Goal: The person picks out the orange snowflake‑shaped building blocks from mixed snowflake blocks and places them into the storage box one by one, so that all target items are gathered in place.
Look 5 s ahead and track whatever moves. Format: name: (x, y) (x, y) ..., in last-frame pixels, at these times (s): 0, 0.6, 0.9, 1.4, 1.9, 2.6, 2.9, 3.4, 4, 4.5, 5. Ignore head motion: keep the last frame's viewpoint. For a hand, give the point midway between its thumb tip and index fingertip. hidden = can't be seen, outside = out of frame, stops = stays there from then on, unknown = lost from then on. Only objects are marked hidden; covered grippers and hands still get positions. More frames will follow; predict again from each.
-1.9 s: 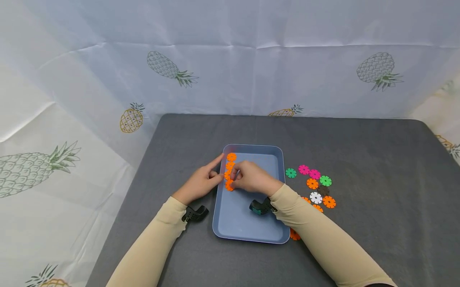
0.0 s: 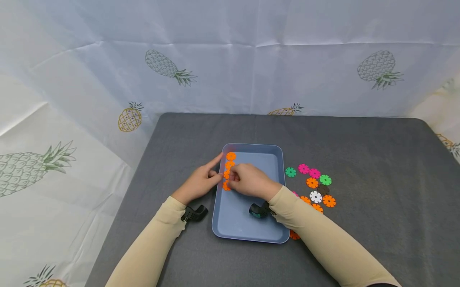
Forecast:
orange snowflake block: (312, 183) (312, 183) (312, 183) (312, 183) (312, 183) (312, 183) (312, 182) (314, 183) (313, 183) (306, 181) (290, 174)
right hand: (231, 186) (236, 187) (243, 189) (267, 185) (292, 184) (313, 184) (313, 183) (313, 184) (313, 185) (307, 182) (293, 177)

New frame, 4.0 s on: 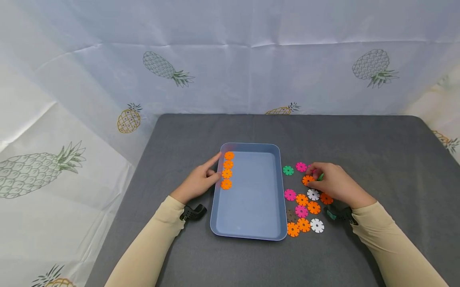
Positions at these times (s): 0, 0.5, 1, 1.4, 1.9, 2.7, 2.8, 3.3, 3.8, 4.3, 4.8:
orange snowflake block: (308, 180) (300, 178) (285, 172) (271, 172) (255, 179) (236, 191) (234, 192) (229, 195) (226, 197) stops
right hand: (309, 182) (303, 180) (288, 175) (276, 173) (260, 180) (238, 192) (236, 193) (231, 195) stops

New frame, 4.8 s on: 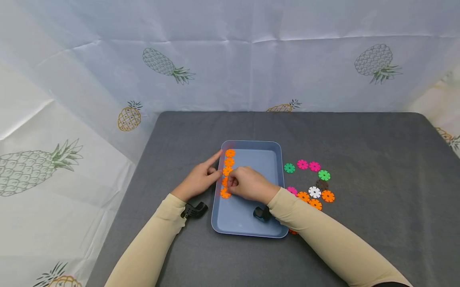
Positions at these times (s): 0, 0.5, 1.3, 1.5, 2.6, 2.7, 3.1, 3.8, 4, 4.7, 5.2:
right hand: (229, 192) (229, 191) (229, 196) (234, 199) (281, 188) (285, 189) (297, 192) (303, 200) stops

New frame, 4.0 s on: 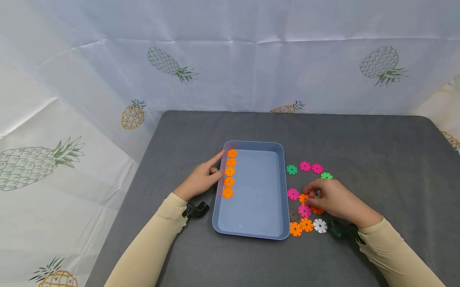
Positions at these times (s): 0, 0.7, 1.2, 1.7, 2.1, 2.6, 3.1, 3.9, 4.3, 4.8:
orange snowflake block: (304, 199) (304, 198) (305, 199) (306, 198) (306, 200) (302, 199) (300, 194) (284, 183) (269, 183) (254, 188)
right hand: (306, 203) (305, 202) (306, 202) (308, 202) (309, 203) (308, 202) (303, 196) (288, 184) (274, 184) (260, 190)

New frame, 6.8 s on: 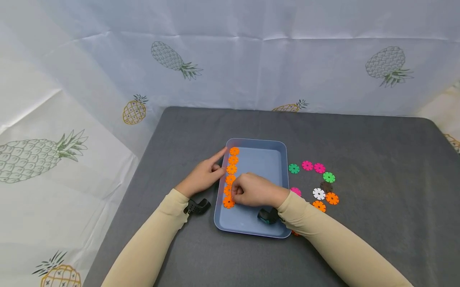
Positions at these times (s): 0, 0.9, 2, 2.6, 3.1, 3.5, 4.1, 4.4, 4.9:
right hand: (235, 201) (235, 203) (234, 202) (234, 201) (237, 203) (252, 201) (284, 204) (292, 208) (301, 225)

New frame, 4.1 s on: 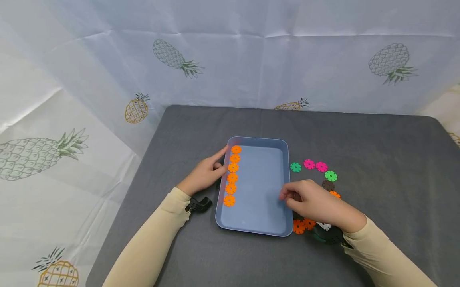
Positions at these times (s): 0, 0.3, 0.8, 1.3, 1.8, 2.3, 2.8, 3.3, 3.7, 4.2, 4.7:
orange snowflake block: (299, 227) (299, 227) (299, 227) (298, 226) (298, 224) (297, 224) (300, 223) (306, 220) (302, 211) (296, 206) (285, 204)
right hand: (286, 203) (294, 207) (302, 224) (297, 229) (298, 230) (296, 231) (299, 231) (303, 228) (303, 218) (300, 212) (290, 209)

